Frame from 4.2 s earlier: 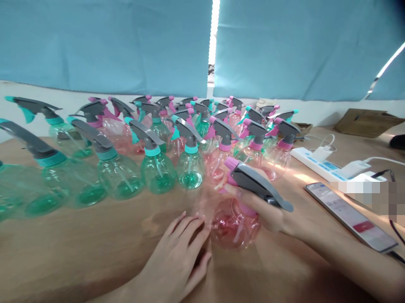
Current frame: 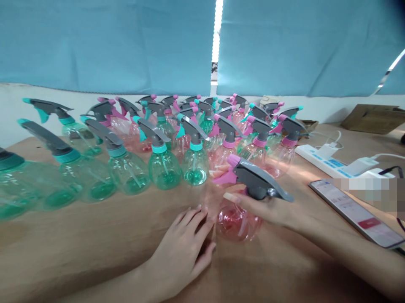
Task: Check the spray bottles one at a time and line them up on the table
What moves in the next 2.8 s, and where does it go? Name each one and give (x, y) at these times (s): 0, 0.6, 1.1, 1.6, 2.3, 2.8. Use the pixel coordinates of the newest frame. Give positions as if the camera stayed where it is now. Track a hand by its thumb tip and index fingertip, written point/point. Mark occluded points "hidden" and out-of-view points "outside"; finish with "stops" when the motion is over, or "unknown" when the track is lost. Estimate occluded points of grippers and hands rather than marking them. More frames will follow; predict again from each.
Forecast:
right hand: (224, 193)/(235, 203) (231, 198)/(235, 201) (233, 200)/(229, 201) unknown

